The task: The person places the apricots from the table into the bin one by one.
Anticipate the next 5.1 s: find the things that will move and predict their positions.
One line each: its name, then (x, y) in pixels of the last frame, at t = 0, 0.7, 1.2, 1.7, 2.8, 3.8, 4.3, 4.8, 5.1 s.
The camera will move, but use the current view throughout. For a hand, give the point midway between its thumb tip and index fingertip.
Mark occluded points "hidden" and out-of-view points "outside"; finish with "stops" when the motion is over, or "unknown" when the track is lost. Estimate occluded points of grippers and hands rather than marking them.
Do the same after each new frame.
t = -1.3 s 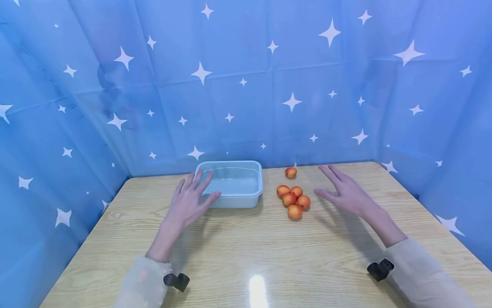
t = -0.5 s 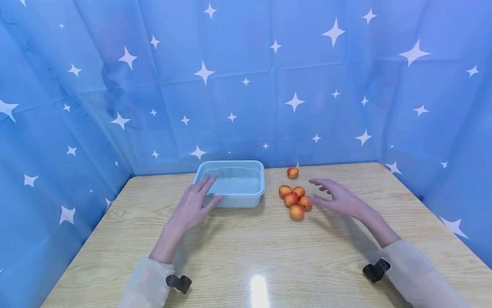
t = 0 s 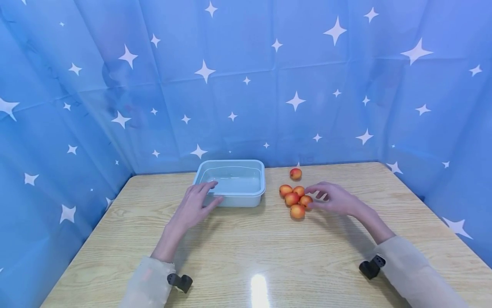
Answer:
red-orange apricot: (306, 202) (306, 203) (307, 202) (308, 190) (281, 176) (251, 182) (218, 183) stops
right hand: (313, 200) (312, 204) (313, 202) (313, 191) (287, 178) (260, 183) (260, 184) (267, 182) (274, 181)

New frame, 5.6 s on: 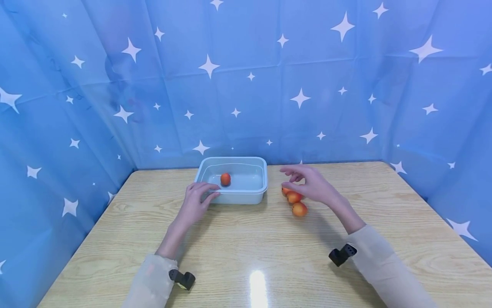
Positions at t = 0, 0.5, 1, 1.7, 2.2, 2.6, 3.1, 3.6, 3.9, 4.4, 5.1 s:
red-orange apricot: (302, 191) (302, 191) (302, 191) (302, 190) (304, 186) (301, 180) (287, 177) (273, 177) (265, 179) (233, 186) hidden
right hand: (288, 179) (298, 179) (305, 182) (306, 192) (307, 187) (304, 180) (291, 178) (277, 178) (269, 181) (265, 180) (275, 180)

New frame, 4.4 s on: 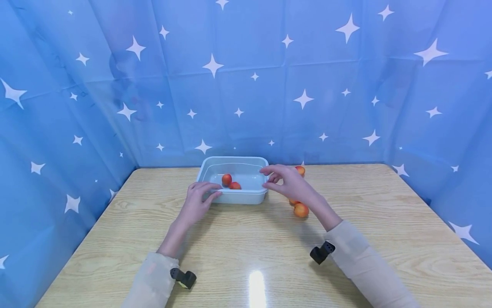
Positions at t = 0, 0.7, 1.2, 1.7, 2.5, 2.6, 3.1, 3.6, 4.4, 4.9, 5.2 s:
red-orange apricot: (301, 210) (301, 210) (301, 210) (301, 210) (301, 210) (301, 210) (301, 210) (299, 210) (290, 190) (277, 181) (270, 177)
right hand: (268, 180) (278, 180) (287, 184) (294, 192) (303, 207) (303, 208) (304, 213) (302, 211) (293, 189) (280, 180) (273, 177)

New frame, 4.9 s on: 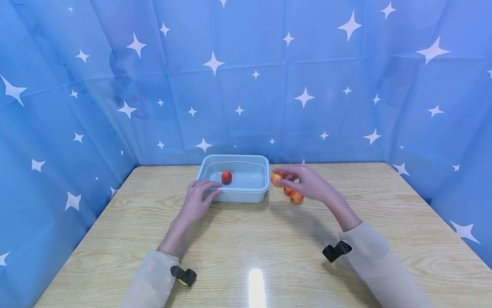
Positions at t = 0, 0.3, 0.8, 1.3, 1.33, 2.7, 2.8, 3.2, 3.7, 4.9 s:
red-orange apricot: (278, 180) (271, 176) (250, 177) stops
red-orange apricot: (297, 198) (297, 198) (297, 198) (297, 198) (297, 198) (297, 198) (297, 198) (297, 198) (297, 197) (290, 184)
right hand: (280, 179) (274, 176) (266, 175) (270, 175) (270, 175) (294, 187) (295, 188) (299, 192) (301, 199) (294, 185)

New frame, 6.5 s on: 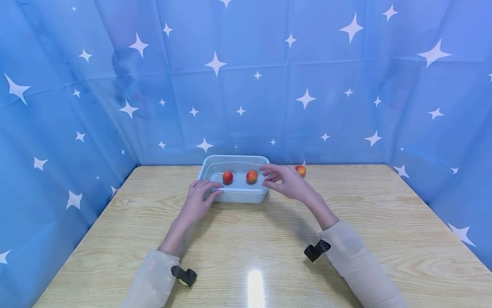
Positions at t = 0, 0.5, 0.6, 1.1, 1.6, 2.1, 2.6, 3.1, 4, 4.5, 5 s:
red-orange apricot: (290, 190) (290, 190) (290, 190) (290, 190) (290, 190) (290, 190) (291, 189) (292, 187) (280, 173) (270, 171) (262, 172)
right hand: (267, 178) (270, 177) (271, 178) (277, 177) (285, 179) (291, 184) (293, 191) (294, 188) (283, 173) (274, 171) (266, 173)

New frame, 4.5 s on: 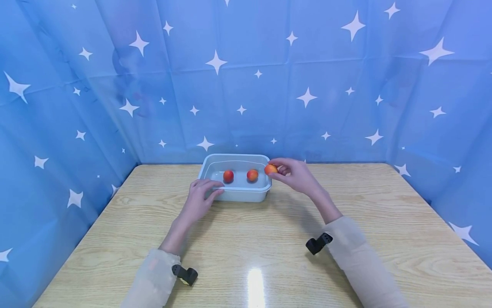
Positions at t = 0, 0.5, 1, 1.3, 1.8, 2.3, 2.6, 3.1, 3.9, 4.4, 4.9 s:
red-orange apricot: (271, 170) (263, 171) (232, 179) stops
red-orange apricot: (301, 169) (301, 169) (301, 169) (301, 169) (301, 169) (301, 169) (301, 169) (302, 171) (300, 165) (289, 160) (274, 161)
right hand: (275, 170) (267, 172) (270, 166) (275, 161) (286, 157) (298, 159) (301, 163) (303, 169) (302, 164) (292, 160) (276, 162)

